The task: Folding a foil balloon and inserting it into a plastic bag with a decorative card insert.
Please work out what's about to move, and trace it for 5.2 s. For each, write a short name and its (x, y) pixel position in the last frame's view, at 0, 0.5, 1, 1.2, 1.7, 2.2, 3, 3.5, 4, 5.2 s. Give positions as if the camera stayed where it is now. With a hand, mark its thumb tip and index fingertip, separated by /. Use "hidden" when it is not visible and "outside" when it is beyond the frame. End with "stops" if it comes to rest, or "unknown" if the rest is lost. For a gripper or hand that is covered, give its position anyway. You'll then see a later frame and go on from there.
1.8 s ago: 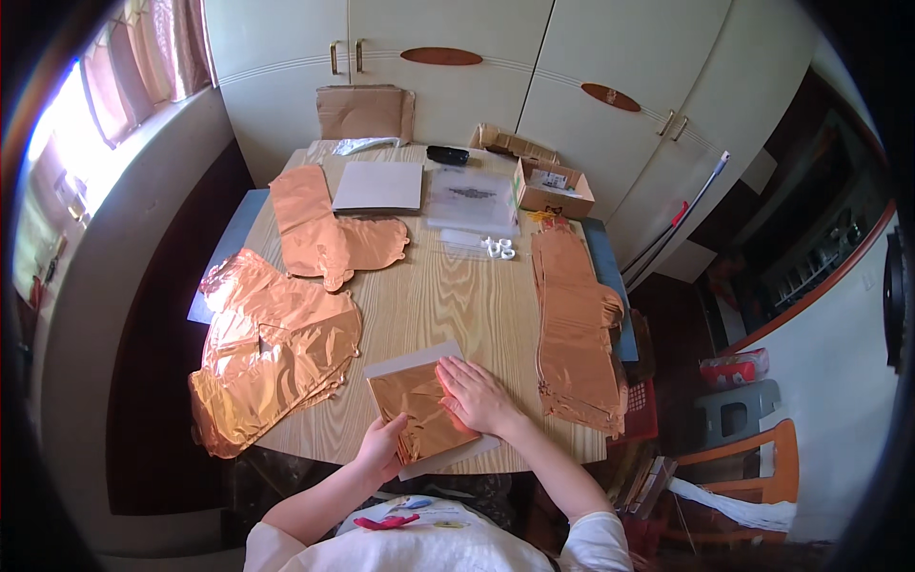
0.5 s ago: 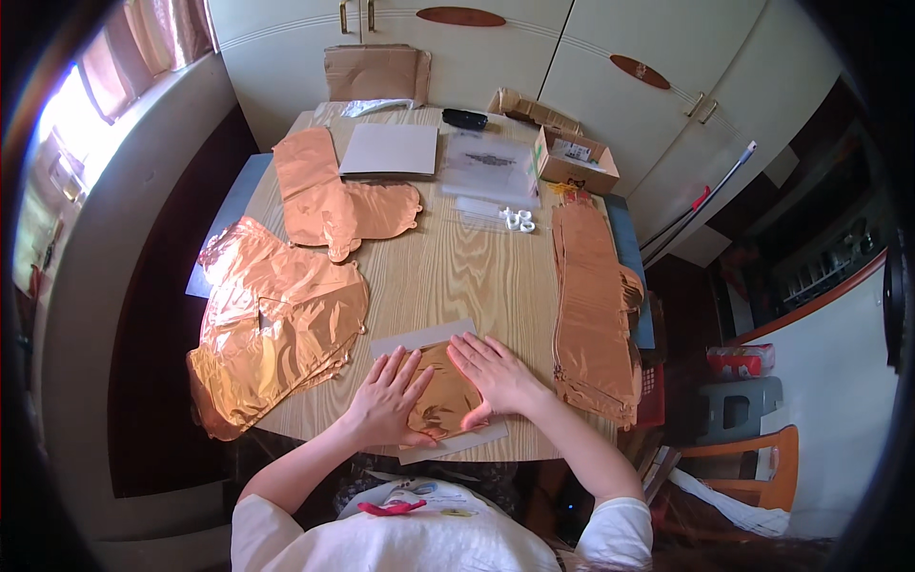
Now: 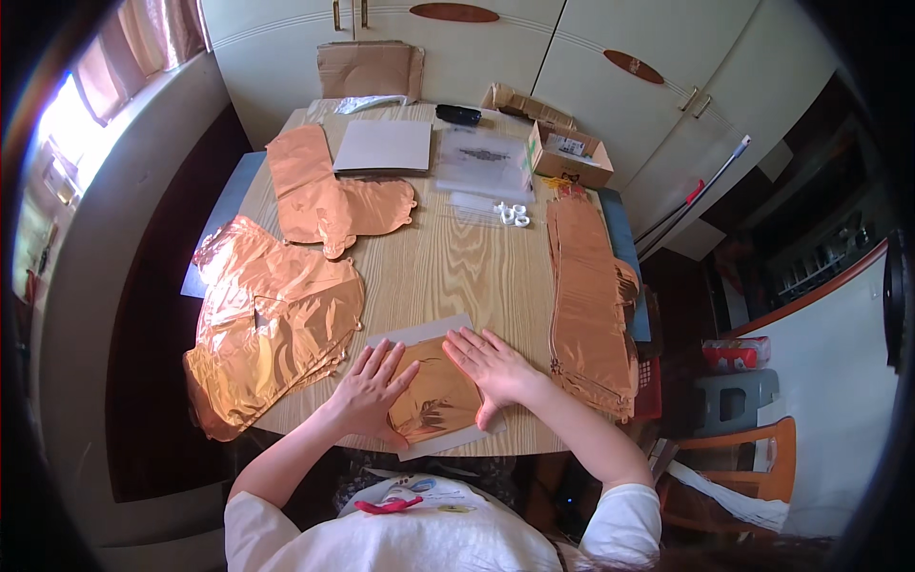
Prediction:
folded rose-gold foil balloon: (430, 389) (448, 389) (459, 391) (461, 391) (460, 391) (460, 389) (457, 388) (454, 389) (456, 388) (406, 416)
grey card insert with hang slot: (430, 385) (447, 385) (460, 382) (460, 382) (460, 382) (460, 382) (460, 382) (458, 383) (459, 384) (409, 409)
left hand: (405, 446)/(413, 362) (456, 444)/(427, 386) (411, 407)/(410, 369) (414, 409)/(416, 369) (399, 405)/(413, 367) (401, 406)/(414, 373) (414, 424)/(437, 345) (412, 426)/(435, 344) (407, 428)/(432, 342) (402, 451)/(416, 452)
right hand: (485, 428)/(450, 341) (440, 383)/(437, 338) (436, 393)/(438, 343) (434, 397)/(437, 344) (432, 399)/(436, 342) (431, 398)/(434, 343) (430, 407)/(441, 337) (465, 442)/(485, 364) (470, 444)/(485, 362) (428, 470)/(432, 392)

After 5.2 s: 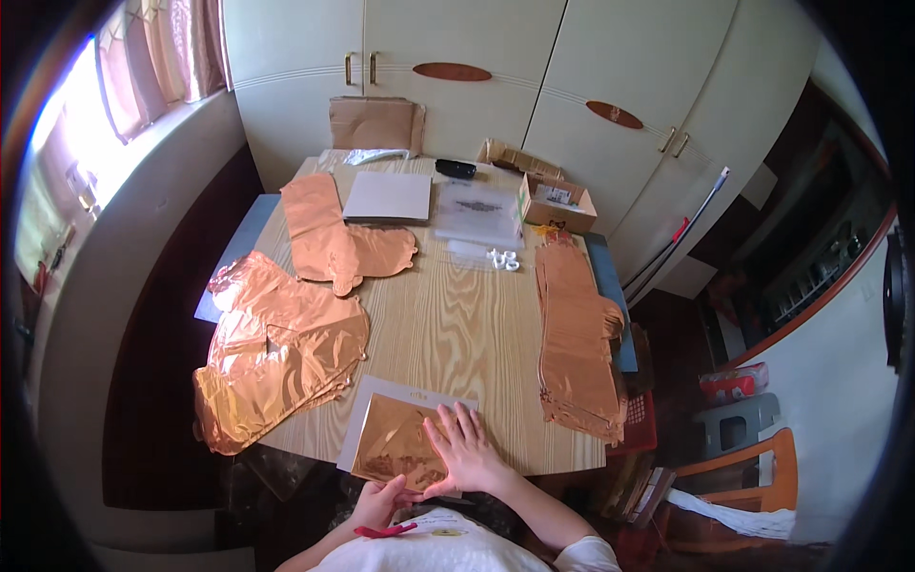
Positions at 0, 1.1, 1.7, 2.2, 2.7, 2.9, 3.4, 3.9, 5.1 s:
folded rose-gold foil balloon: (405, 443) (361, 414) (376, 425) (377, 437) (399, 447) (388, 446) (406, 449) (407, 452) (413, 458)
grey card insert with hang slot: (407, 436) (363, 402) (377, 412) (375, 429) (397, 440) (386, 437) (406, 445) stops
clear plastic bag with printed warning: hidden (465, 216) (459, 321) (478, 363) (471, 368) (467, 365) (457, 370) stops
left hand: (400, 476)/(413, 479) (354, 435)/(357, 421) (371, 461)/(377, 450) (377, 471)/(386, 469) (394, 482)/(399, 473) (386, 483)/(390, 473) (398, 482)/(409, 486) (400, 486)/(408, 488) (400, 492)/(405, 494)
right hand: (425, 494)/(429, 420) (481, 211)/(481, 210) (461, 312)/(458, 304) (447, 381)/(451, 366) (433, 388)/(440, 386) (431, 386)/(438, 386) (424, 397)/(425, 393) (417, 397)/(420, 396) (409, 386)/(408, 384)

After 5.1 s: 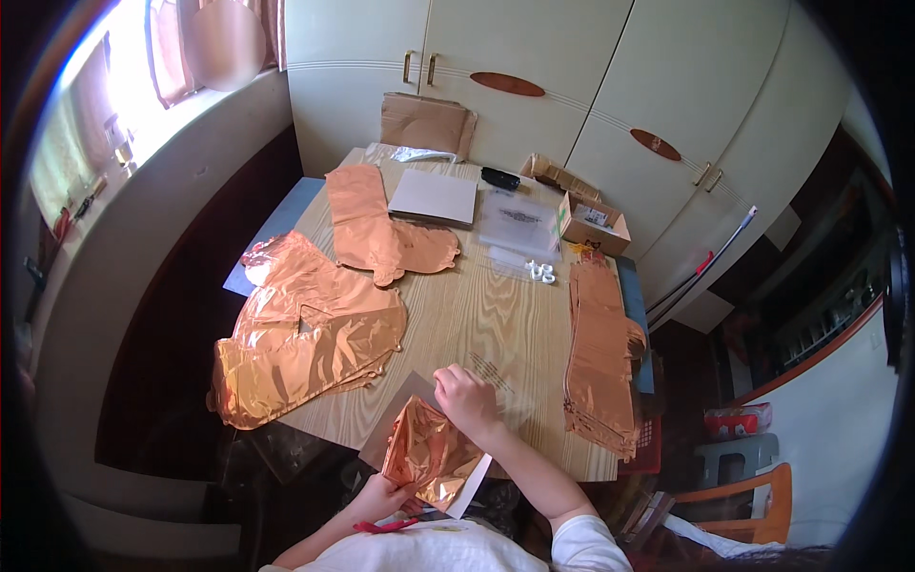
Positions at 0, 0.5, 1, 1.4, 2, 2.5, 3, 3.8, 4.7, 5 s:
folded rose-gold foil balloon: (432, 453) (423, 442) (429, 437) (433, 437) (428, 446) (420, 448) (415, 445) (441, 457) (436, 449) (438, 445)
clear plastic bag with printed warning: (486, 375) (470, 371) (471, 381) (468, 387) (453, 399) (440, 400) (437, 397) (462, 418) (440, 434) (441, 432)
left hand: (415, 485)/(418, 488) (411, 473)/(416, 477) (421, 469)/(428, 473) (421, 468)/(430, 472) (419, 480)/(430, 486) (411, 482)/(422, 484) (405, 479)/(415, 483) (429, 494)/(436, 491) (424, 486)/(437, 493) (414, 489)/(424, 492)
right hand: (440, 381)/(440, 379) (432, 392)/(431, 385) (433, 415)/(433, 410) (438, 428)/(440, 424) (448, 451)/(450, 449) (463, 462)/(464, 459) (479, 462)/(476, 454) (430, 449)/(432, 449) (432, 473)/(436, 470) (431, 473)/(434, 471)

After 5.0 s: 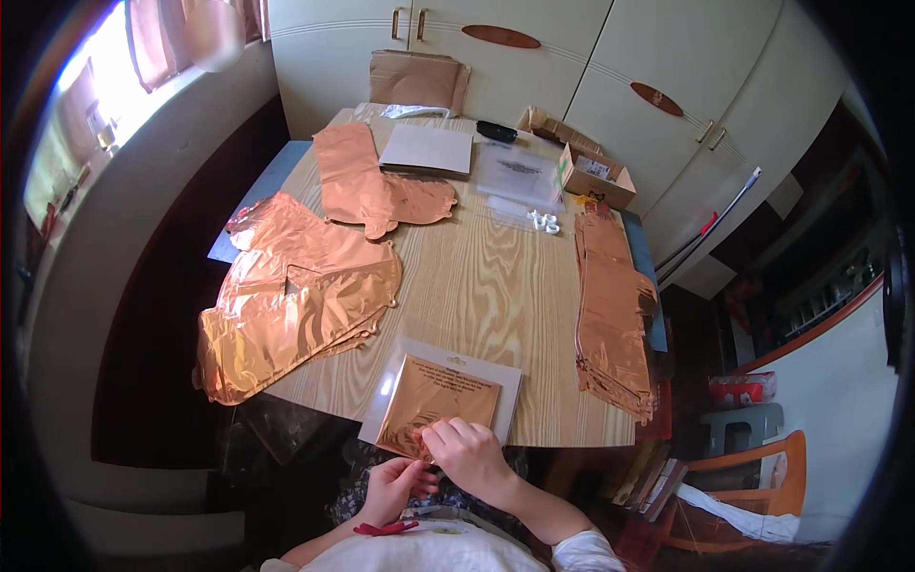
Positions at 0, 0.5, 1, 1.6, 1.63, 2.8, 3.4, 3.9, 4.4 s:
folded rose-gold foil balloon: (440, 410) (443, 397) (445, 395) (441, 388) (441, 387) (424, 419) (428, 432) stops
grey card insert with hang slot: (442, 403) (445, 392) (446, 389) (442, 382) (442, 382) (426, 411) (432, 422) stops
clear plastic bag with printed warning: (443, 396) (445, 392) (446, 390) (442, 385) (442, 385) (426, 414) (431, 425) stops
left hand: (417, 462)/(428, 465) (422, 453)/(430, 458) (410, 446)/(420, 451) (405, 437)/(413, 444) (405, 436)/(413, 444) (399, 459)/(408, 455) (400, 470)/(406, 467) stops
right hand: (434, 443)/(437, 441) (433, 447)/(433, 433) (432, 446)/(429, 422) (434, 441)/(439, 409) (434, 441)/(440, 409) (481, 370)/(481, 355) (479, 387)/(478, 391) stops

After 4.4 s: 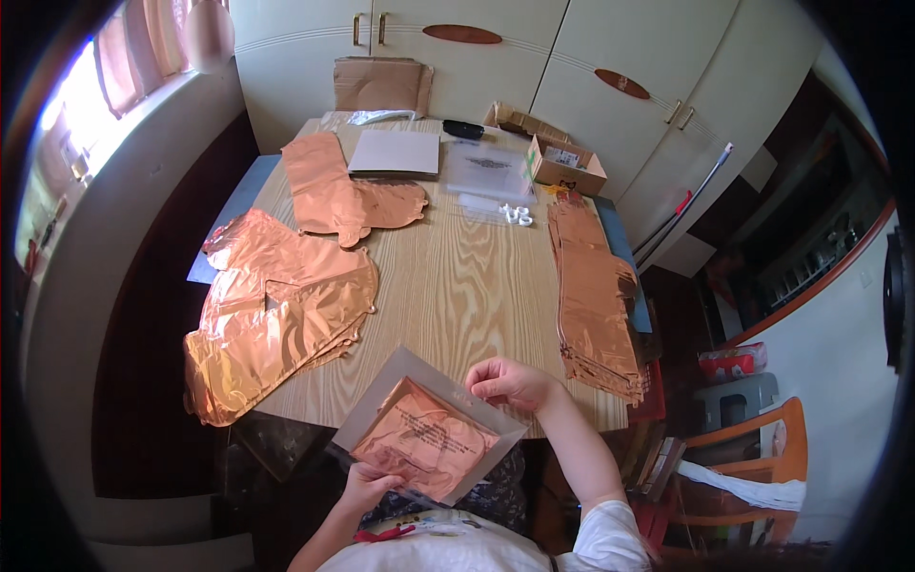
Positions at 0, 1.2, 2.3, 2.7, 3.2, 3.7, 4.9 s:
folded rose-gold foil balloon: (425, 438) (431, 407) (447, 368) (452, 346) (453, 340) (457, 342) (461, 338)
grey card insert with hang slot: (427, 429) (433, 402) (449, 361) (453, 341) (453, 335) stops
clear plastic bag with printed warning: (427, 432) (431, 407) (448, 367) (452, 345) (452, 339) (455, 339) (459, 337)
left hand: (399, 477)/(403, 472) (419, 459)/(421, 450) (397, 431)/(402, 413) (433, 416)/(442, 390) (458, 431)/(453, 370) (463, 436)/(452, 377) (431, 387)/(430, 376)
right hand: (470, 385)/(467, 392) (470, 375)/(475, 356) (468, 415)/(468, 396) (470, 386)/(470, 376) (468, 384)/(468, 372) (460, 387)/(464, 360) (468, 368)/(467, 355)

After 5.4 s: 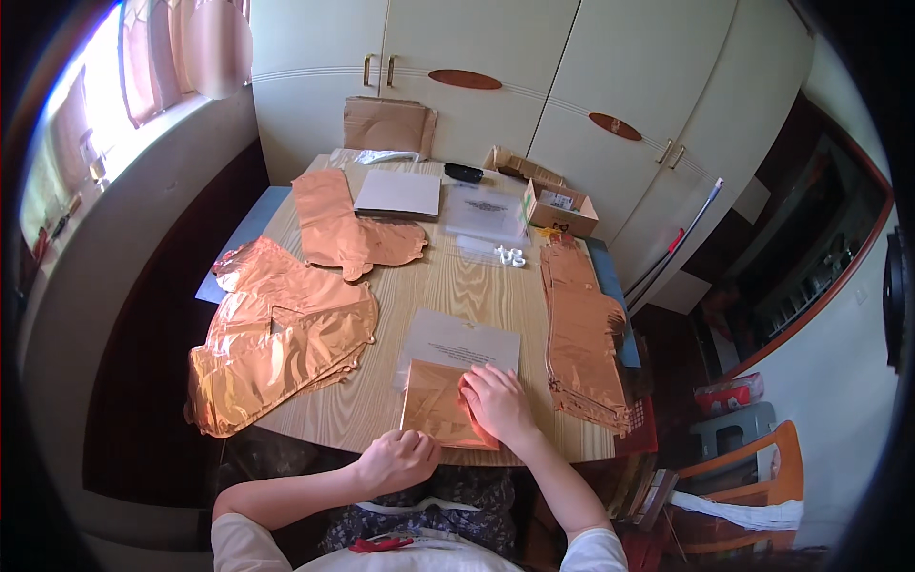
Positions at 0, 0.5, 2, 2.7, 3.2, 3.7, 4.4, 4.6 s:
left hand: (420, 456)/(424, 443) (389, 415)/(399, 397) (423, 420)/(430, 361) (416, 443)/(425, 360) (408, 445)/(424, 359) (451, 421)/(451, 354) (466, 433)/(471, 367) unknown
right hand: (463, 393)/(467, 375) (436, 427)/(440, 385) (425, 441)/(425, 390) (467, 435)/(485, 367) (479, 455)/(484, 370) unknown

